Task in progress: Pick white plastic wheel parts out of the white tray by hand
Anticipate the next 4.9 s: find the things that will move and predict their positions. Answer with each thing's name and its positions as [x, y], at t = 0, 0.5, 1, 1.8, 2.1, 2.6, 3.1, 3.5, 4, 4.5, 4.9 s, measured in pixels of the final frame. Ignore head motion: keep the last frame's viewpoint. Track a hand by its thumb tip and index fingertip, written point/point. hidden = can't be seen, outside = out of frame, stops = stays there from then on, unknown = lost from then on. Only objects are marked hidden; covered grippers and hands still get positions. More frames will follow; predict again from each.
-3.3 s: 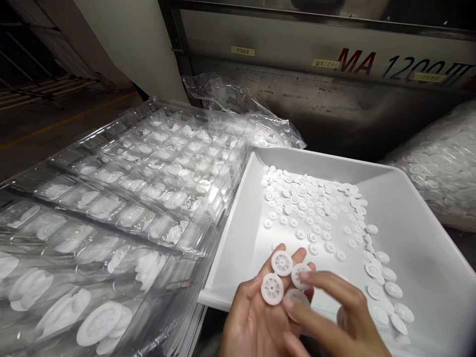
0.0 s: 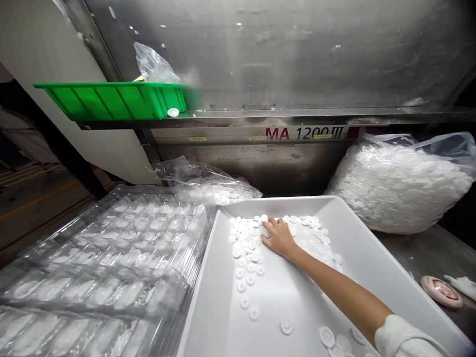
handful of white plastic wheels: [269, 228] [295, 244] [309, 251] [259, 340] [261, 330] [259, 331] [259, 330] [259, 326] [258, 326] stops
right hand: [264, 236]/[265, 226] [285, 242]/[286, 237] [287, 247]/[286, 248] [262, 323]/[256, 329] [276, 304]/[263, 309] [280, 335]/[265, 312] [275, 313]/[271, 311] [277, 290]/[280, 304] [281, 318]/[278, 301] [273, 322]/[273, 293] [272, 299]/[269, 286]

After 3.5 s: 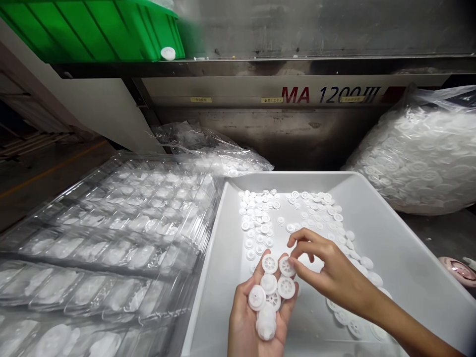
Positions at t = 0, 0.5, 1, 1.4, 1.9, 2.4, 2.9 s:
left hand: [259, 276]/[268, 256] [257, 276]/[263, 253] [253, 274]/[257, 253] [256, 273]/[261, 253] [256, 275]/[262, 254] stops
right hand: [290, 260]/[293, 273] [295, 287]/[293, 271] [286, 289]/[286, 263] [285, 268]/[280, 255] [286, 252]/[282, 254] [288, 252]/[283, 256] [292, 245]/[281, 256]

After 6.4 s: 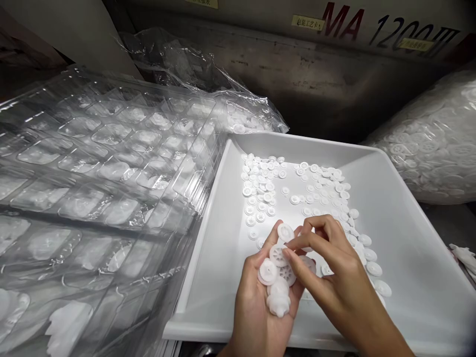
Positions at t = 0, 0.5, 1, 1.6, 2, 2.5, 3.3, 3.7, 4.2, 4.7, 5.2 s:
handful of white plastic wheels: [278, 270] [285, 268] [284, 267] [289, 270] [287, 269] [280, 278] [288, 278] [291, 271] stops
left hand: [271, 246]/[277, 224] [273, 246]/[282, 226] [274, 245]/[288, 230] [270, 244]/[284, 228] [269, 244]/[283, 226] [276, 245]/[299, 230] [278, 243]/[290, 224] [272, 241]/[293, 226] [274, 241]/[298, 221] [271, 240]/[287, 226] [273, 243]/[290, 227]
right hand: [294, 254]/[292, 256] [318, 288]/[307, 279] [299, 303]/[289, 282] [337, 264]/[327, 243] [349, 287]/[347, 295] [283, 280]/[283, 280] [297, 252]/[280, 246] [313, 296]/[291, 273] [315, 319]/[294, 274] [328, 336]/[304, 293] [325, 301]/[309, 284]

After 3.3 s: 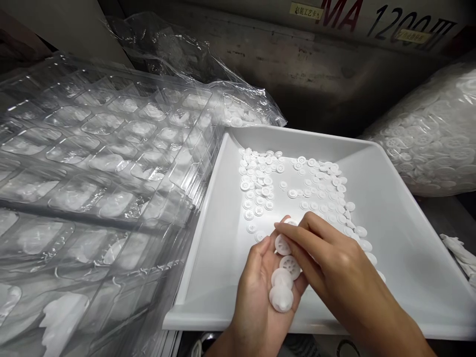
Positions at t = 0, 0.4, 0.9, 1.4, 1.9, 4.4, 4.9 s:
left hand: [276, 234]/[288, 216] [270, 232]/[290, 217] [272, 232]/[295, 212] [269, 232]/[284, 218] [271, 234]/[287, 219] [277, 242]/[288, 224] [278, 250]/[293, 224]
right hand: [295, 242]/[277, 236] [311, 284]/[289, 263] [312, 305]/[292, 263] [325, 321]/[301, 281] [322, 289]/[307, 272] [322, 276]/[310, 260] [318, 328]/[300, 262]

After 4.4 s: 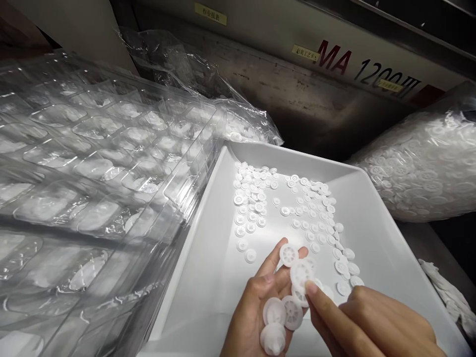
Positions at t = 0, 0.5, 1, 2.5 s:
left hand: [273, 266]/[283, 245] [274, 276]/[289, 247] [286, 288]/[294, 247] [266, 263]/[288, 246]
right hand: [320, 308]/[309, 290] outside/[298, 291] outside/[296, 295] outside/[295, 295]

